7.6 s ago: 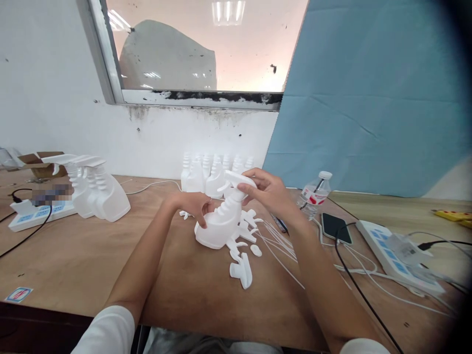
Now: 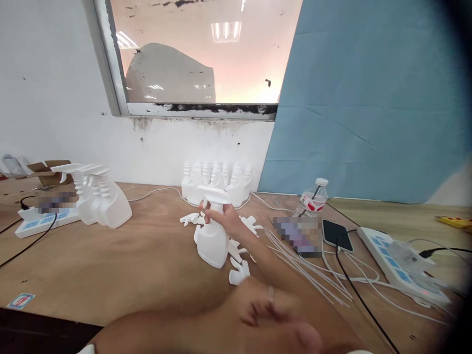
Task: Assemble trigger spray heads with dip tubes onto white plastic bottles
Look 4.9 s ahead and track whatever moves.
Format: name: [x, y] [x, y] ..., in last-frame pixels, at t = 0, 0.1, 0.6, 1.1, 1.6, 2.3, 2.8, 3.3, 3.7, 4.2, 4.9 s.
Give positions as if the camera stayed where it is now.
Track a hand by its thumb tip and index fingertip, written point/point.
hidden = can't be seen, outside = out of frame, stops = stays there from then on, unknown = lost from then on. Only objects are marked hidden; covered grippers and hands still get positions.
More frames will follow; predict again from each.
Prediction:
white trigger spray head with dip tube: [215, 196] [215, 197] [211, 199] [112, 180] [108, 175] stops
white plastic bottle: [212, 243] [212, 240] [212, 245] [129, 213] [128, 208] [124, 214] stops
white trigger spray head: [190, 218] [190, 218] [190, 218] [190, 218] [190, 218] [190, 220] [196, 237] [215, 257] [213, 260] [213, 260] [217, 261]
left hand: [293, 316]/outside [252, 274]/[248, 315] [208, 250]/[201, 234] [130, 219]/[118, 219] [142, 222]/[132, 218] [193, 222]/[194, 215] [197, 236]/[201, 228] [218, 263]/[219, 253] [221, 268]/[219, 259] [219, 268]/[217, 250] [218, 267]/[218, 260]
right hand: [204, 212]/[205, 207] [204, 211]/[208, 202] [204, 216]/[211, 198] [249, 228]/[254, 219] [258, 238]/[255, 239] [253, 263]/[252, 257] [257, 255]/[251, 251] [234, 246]/[230, 236] [221, 259]/[216, 247] [223, 263]/[221, 260] [222, 262]/[220, 262]

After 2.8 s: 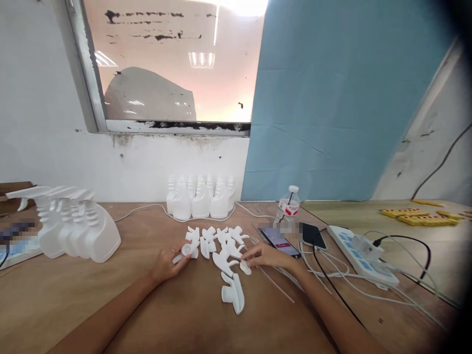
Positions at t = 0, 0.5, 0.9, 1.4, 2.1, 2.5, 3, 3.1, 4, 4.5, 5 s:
white trigger spray head: [187, 253] [206, 272] [205, 275] stops
thin white dip tube: hidden hidden hidden hidden hidden hidden hidden hidden [271, 264] [255, 223] [248, 213]
left hand: [187, 252]/[190, 243] [210, 278]/[210, 267] [213, 283]/[210, 273] [212, 283]/[208, 264] [210, 282]/[210, 274] [210, 281]/[209, 273] [211, 281]/[209, 273] [210, 281]/[209, 272] [211, 281]/[209, 271] [210, 281]/[208, 271] [212, 283]/[215, 263]
right hand: [247, 264]/[241, 260] [224, 257]/[219, 247] [212, 273]/[206, 261] [215, 277]/[213, 274] [214, 276]/[212, 277] [217, 276]/[206, 269] [244, 244]/[241, 248] [252, 246]/[256, 252] [256, 246]/[266, 251] [253, 237]/[257, 231] [235, 241]/[235, 244]

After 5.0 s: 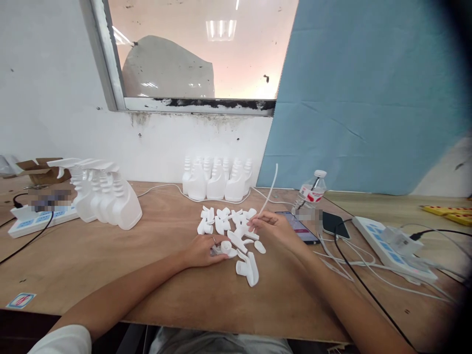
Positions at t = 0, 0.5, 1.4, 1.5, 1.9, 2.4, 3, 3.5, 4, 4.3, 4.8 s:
white trigger spray head: [225, 249] [225, 249] [224, 251] [224, 249] [227, 243] [264, 219] [346, 141] [329, 145] [242, 177] [236, 185] [227, 188]
thin white dip tube: [268, 195] [260, 213] [254, 217] [242, 216] [215, 209] [261, 189] [273, 153] [257, 161] hidden hidden hidden
white plastic bottle: [195, 183] [195, 183] [195, 183] [195, 183] [195, 183] [198, 184] [198, 188] [194, 186] [221, 220] [224, 239] [221, 240]
left hand: [227, 258]/[230, 241] [227, 258]/[230, 241] [227, 258]/[230, 244] [227, 258]/[228, 246] [229, 244]/[223, 237] [207, 174]/[202, 168] [208, 181]/[205, 174] [208, 188]/[208, 178] [241, 214]/[232, 202] [238, 223]/[232, 207] [223, 194]/[229, 175]
right hand: [253, 221]/[251, 224] [230, 235]/[231, 239] [225, 240]/[229, 245] [224, 241]/[228, 246] [241, 238]/[227, 227] [261, 223]/[263, 209] [328, 148]/[320, 144] [313, 152]/[305, 149] [240, 186]/[238, 182] [235, 194]/[231, 184] [225, 200]/[219, 182]

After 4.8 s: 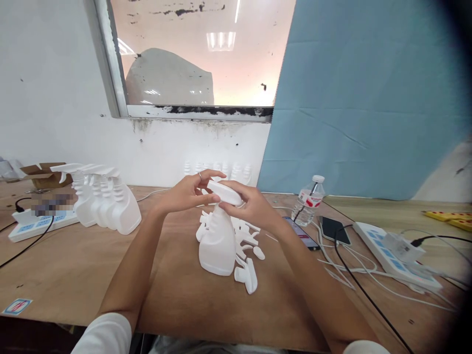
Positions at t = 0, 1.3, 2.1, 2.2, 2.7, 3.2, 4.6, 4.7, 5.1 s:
white trigger spray head: [223, 193] [213, 198] [213, 199] [212, 200] [212, 199] [211, 201] [186, 190] [154, 181] [126, 175]
white plastic bottle: [218, 245] [212, 248] [212, 248] [212, 250] [210, 249] [210, 250] [197, 238] [160, 222] [139, 210]
left hand: [220, 199]/[226, 180] [210, 201]/[203, 193] [210, 202]/[203, 195] [211, 202]/[202, 195] [210, 202]/[202, 195] [209, 204]/[199, 197] [180, 188]/[177, 190] [157, 181]/[152, 183] [127, 175]/[121, 177]
right hand: [222, 204]/[216, 187] [211, 213]/[205, 211] [211, 213]/[204, 213] [210, 214]/[205, 214] [211, 214]/[205, 212] [210, 215]/[204, 212] [201, 222]/[196, 201] [215, 220]/[209, 201] [249, 222]/[244, 217]

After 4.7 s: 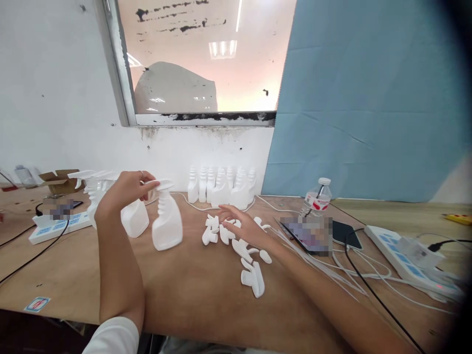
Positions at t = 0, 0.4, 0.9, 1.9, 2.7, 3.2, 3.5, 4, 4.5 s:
white trigger spray head: [162, 186] [135, 180] stops
white plastic bottle: [167, 225] [148, 213] stops
white trigger spray head: [209, 237] [209, 237] [209, 237] [209, 237] [210, 238] [211, 238] [216, 242] [220, 248] [220, 248]
left hand: [164, 185]/[160, 188] [137, 180]/[131, 182] [139, 178]/[129, 181] [209, 229]/[211, 225] [212, 242]/[215, 233] [213, 245]/[218, 234] [219, 247]/[218, 239] [222, 254]/[222, 245] [222, 255]/[224, 246]
right hand: [220, 222]/[215, 204] [254, 225]/[249, 219] [260, 231]/[253, 230] unknown

